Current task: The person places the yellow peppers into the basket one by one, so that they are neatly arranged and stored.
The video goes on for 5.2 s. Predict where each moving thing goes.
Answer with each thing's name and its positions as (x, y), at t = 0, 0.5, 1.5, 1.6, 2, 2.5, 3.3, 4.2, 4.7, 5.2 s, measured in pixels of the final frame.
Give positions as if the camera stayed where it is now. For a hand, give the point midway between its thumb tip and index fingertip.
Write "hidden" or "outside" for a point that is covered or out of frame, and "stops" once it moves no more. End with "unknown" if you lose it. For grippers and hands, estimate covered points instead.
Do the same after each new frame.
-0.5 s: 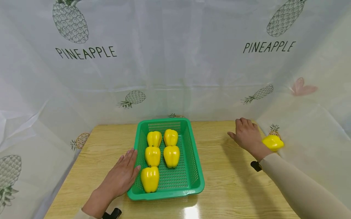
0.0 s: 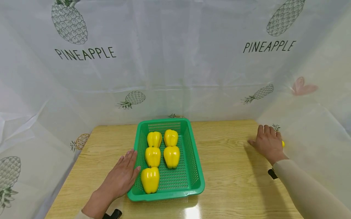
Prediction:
yellow bell pepper: (276, 144) (270, 143) (267, 141) (264, 141) (248, 139) (233, 137) (222, 134) (210, 130) (192, 135) (175, 161)
right hand: (259, 136) (269, 142) (270, 141) (267, 141) (252, 140) (236, 138) (225, 137) (213, 132) (197, 136) (178, 164)

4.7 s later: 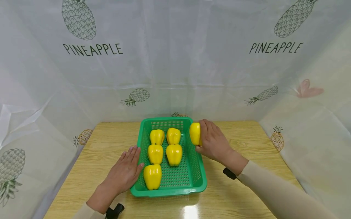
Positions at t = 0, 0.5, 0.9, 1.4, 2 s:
yellow bell pepper: (197, 134) (179, 158) (176, 168) (175, 172) (176, 176)
right hand: (200, 135) (181, 163) (177, 172) (175, 176) (174, 177)

